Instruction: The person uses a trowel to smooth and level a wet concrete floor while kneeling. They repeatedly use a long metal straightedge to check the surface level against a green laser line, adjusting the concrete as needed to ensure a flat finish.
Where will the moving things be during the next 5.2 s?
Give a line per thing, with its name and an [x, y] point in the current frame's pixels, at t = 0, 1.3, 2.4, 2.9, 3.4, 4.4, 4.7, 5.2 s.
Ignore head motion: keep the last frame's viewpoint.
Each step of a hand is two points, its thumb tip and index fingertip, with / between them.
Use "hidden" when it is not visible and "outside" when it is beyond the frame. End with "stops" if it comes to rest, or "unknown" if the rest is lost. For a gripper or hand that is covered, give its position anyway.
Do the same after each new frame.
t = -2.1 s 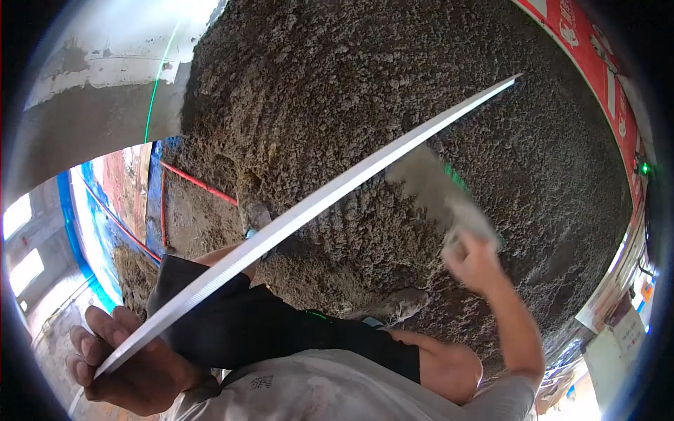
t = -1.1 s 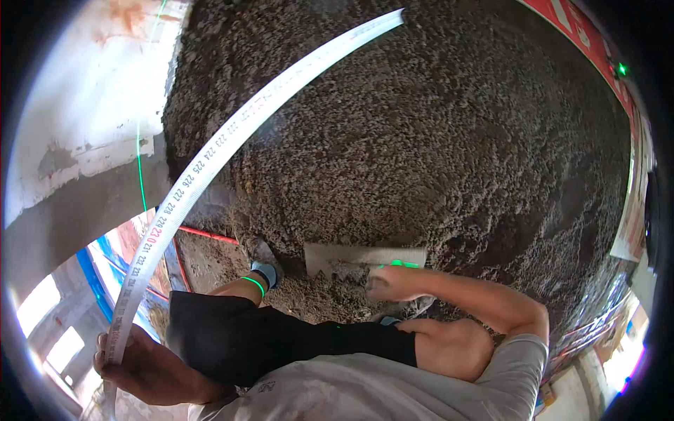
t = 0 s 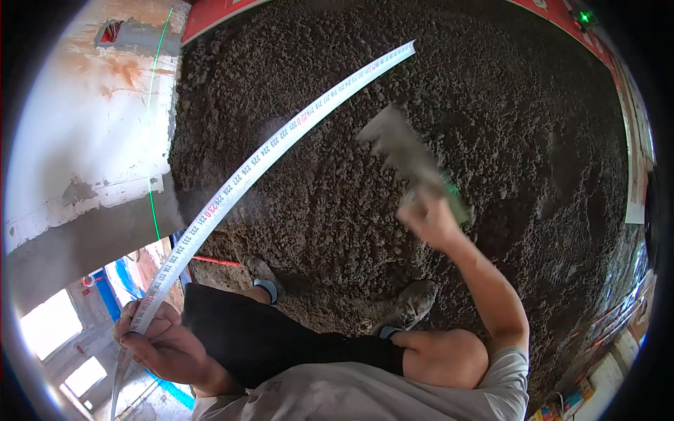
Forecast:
notched metal trowel: [415, 164] [338, 189] [313, 151] [377, 259] [380, 253] stops
long metal measuring strip: [223, 198] [227, 190] [190, 207] [145, 224] [178, 237] [173, 233] [170, 226] [190, 246]
left hand: [120, 347]/[121, 306] [121, 329]/[129, 287] [111, 332]/[106, 304] [77, 256]/[72, 239] [109, 246]/[106, 224] [106, 238]/[103, 216] [108, 231]/[105, 210] [129, 261]/[115, 231]
right hand: [401, 213]/[411, 211] [331, 212]/[349, 220] [325, 155]/[330, 155] [397, 272]/[392, 266] stops

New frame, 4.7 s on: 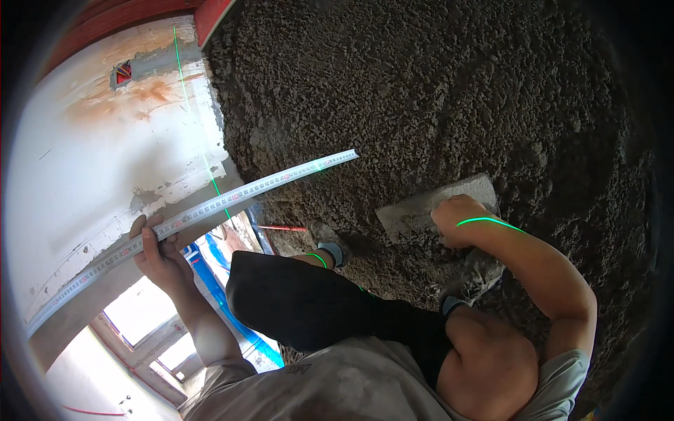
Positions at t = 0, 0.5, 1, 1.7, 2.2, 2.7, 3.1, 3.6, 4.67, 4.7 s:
notched metal trowel: [435, 207] [435, 208] [436, 207] [436, 207] [436, 207] [430, 211] [425, 113] [483, 65] [536, 65] [549, 73]
long metal measuring strip: [198, 214] [210, 228] [209, 226] [208, 219] [204, 210] [206, 214] [190, 247] [200, 288] [222, 186] [223, 183]
left hand: [143, 231]/[142, 215] [153, 250]/[147, 230] [144, 255]/[136, 241] [145, 244]/[140, 227] [145, 230]/[144, 213] [139, 234]/[142, 221] [108, 291]/[107, 277] [130, 300]/[138, 272] [212, 182]/[246, 170] [214, 179]/[250, 167]
right hand: [457, 234]/[453, 228] [457, 236]/[452, 229] [456, 234]/[451, 228] [454, 235]/[450, 229] [453, 235]/[449, 229] [435, 243]/[442, 234] [422, 153]/[433, 147] [479, 108]/[496, 109] [514, 107]/[528, 119] [533, 109]/[547, 124]

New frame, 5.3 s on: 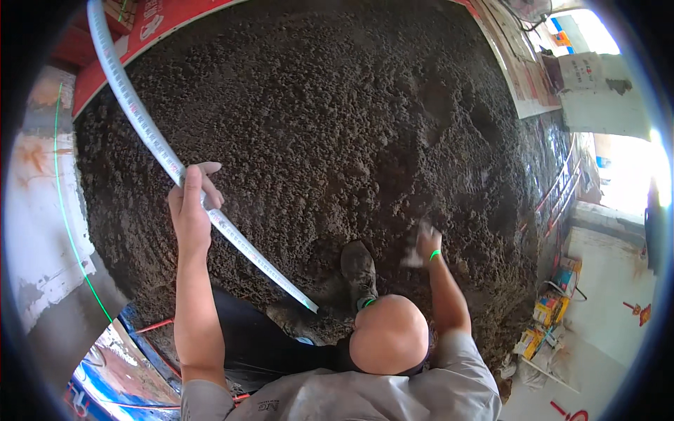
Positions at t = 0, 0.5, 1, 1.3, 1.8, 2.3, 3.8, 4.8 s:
notched metal trowel: [419, 244] [454, 215] [291, 87] [274, 109] [196, 56] [256, 36] [162, 75] [210, 105]
long metal measuring strip: [185, 181] [199, 149] [137, 205] [122, 332] [189, 384] [210, 389] [252, 394] [265, 390]
left hand: [191, 166]/[215, 169] [203, 145]/[235, 148] [141, 194]/[160, 185] [117, 324]/[129, 306] [175, 376]/[183, 353] [201, 380]/[211, 359] [226, 410]/[228, 382] [230, 406]/[241, 386]
right hand: [420, 232]/[422, 236] [450, 202]/[451, 203] [291, 92]/[304, 94] [301, 125]/[302, 113] [205, 63]/[204, 55] [254, 29]/[259, 30] [143, 72]/[150, 80] [228, 88]/[231, 86]

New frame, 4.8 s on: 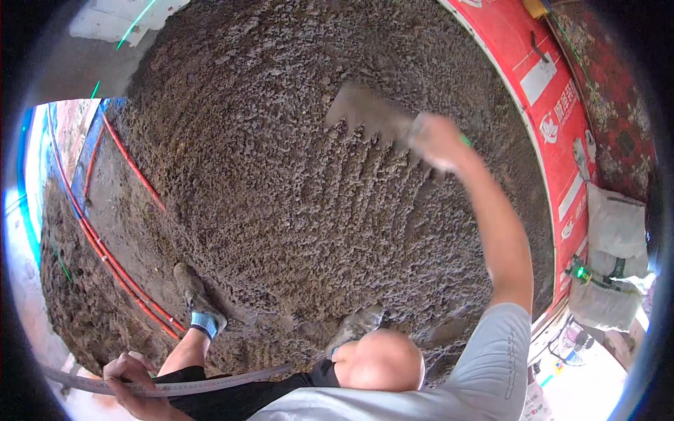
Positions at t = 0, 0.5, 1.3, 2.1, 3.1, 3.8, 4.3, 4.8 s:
notched metal trowel: [385, 121] [442, 168] [403, 237] [465, 296] [364, 395] [300, 393] [262, 393] [384, 385]
long metal measuring strip: [142, 389] [140, 393] [146, 335] [296, 289] [440, 384] [425, 395] [428, 394] [435, 387]
left hand: [108, 372]/[124, 364] [109, 385]/[124, 365] [134, 326]/[161, 296] [322, 276]/[367, 271] [454, 383]/[443, 380] [432, 393]/[422, 392] [433, 392]/[421, 392] [437, 390]/[424, 385]
right hand: [413, 142]/[416, 141] [452, 194]/[462, 190] [388, 274]/[392, 263] [448, 314]/[447, 316] [361, 382]/[359, 381] [293, 392]/[291, 393] [248, 397]/[254, 395] [361, 392]/[364, 393]

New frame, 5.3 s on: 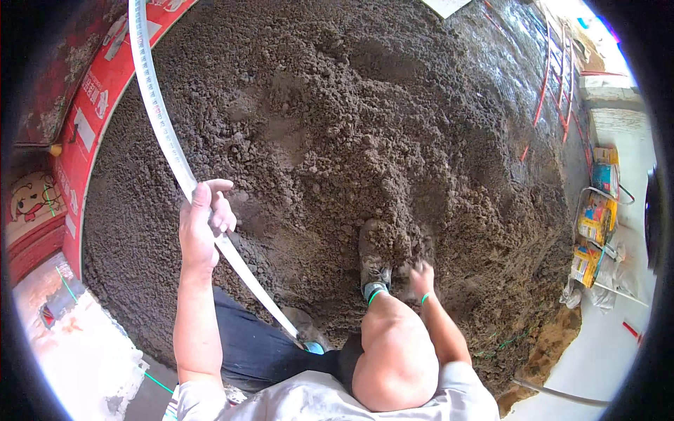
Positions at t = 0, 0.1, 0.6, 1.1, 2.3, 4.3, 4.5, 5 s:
notched metal trowel: [419, 258] [420, 243] [481, 206] [392, 179] [327, 147] [290, 123] [357, 170] [297, 167]
long metal measuring strip: [194, 196] [193, 192] [197, 195] [167, 227] [114, 259] [110, 346] [149, 407] outside
left hand: [198, 184]/[228, 186] [199, 181]/[230, 184] [203, 185]/[234, 186] [171, 217]/[199, 214] [94, 240]/[117, 222] [93, 343]/[96, 314] [136, 415]/[131, 387] outside
right hand: [415, 277]/[419, 271] [413, 258]/[417, 255] [460, 218]/[462, 215] [389, 195]/[396, 194] [345, 178]/[348, 165] [304, 144]/[307, 140] [374, 183]/[370, 182] [310, 196]/[314, 181]

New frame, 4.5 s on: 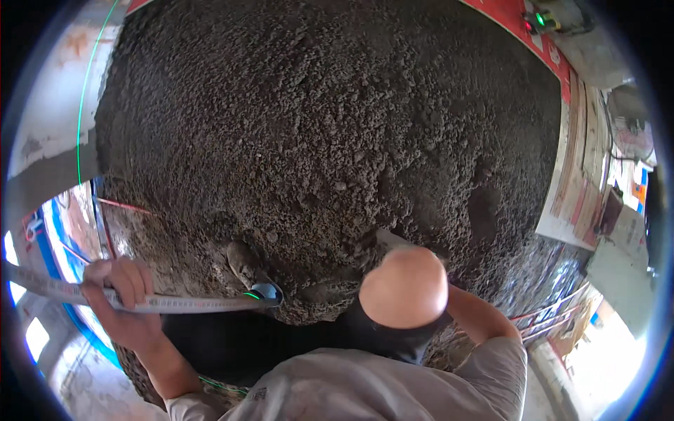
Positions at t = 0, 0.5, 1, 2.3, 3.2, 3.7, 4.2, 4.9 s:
notched metal trowel: [396, 241] [379, 198] [325, 115] [453, 240] [454, 161] [393, 123] [484, 137] [260, 90]
long metal measuring strip: [118, 300] [154, 403] [180, 396] [149, 351] [147, 349] [154, 353] [206, 420] [290, 363]
left hand: [87, 290]/[109, 261] [143, 400]/[145, 378] [140, 396]/[145, 375] [116, 339]/[127, 309] [132, 342]/[140, 316] [140, 347]/[149, 320] outside/[188, 397] [262, 398]/[269, 392]
right hand: [395, 261]/[391, 255] [362, 222]/[373, 215] [306, 136]/[319, 130] [433, 261]/[439, 260] [452, 162]/[452, 164] [393, 133]/[401, 124] [483, 135]/[481, 138] [262, 90]/[269, 92]

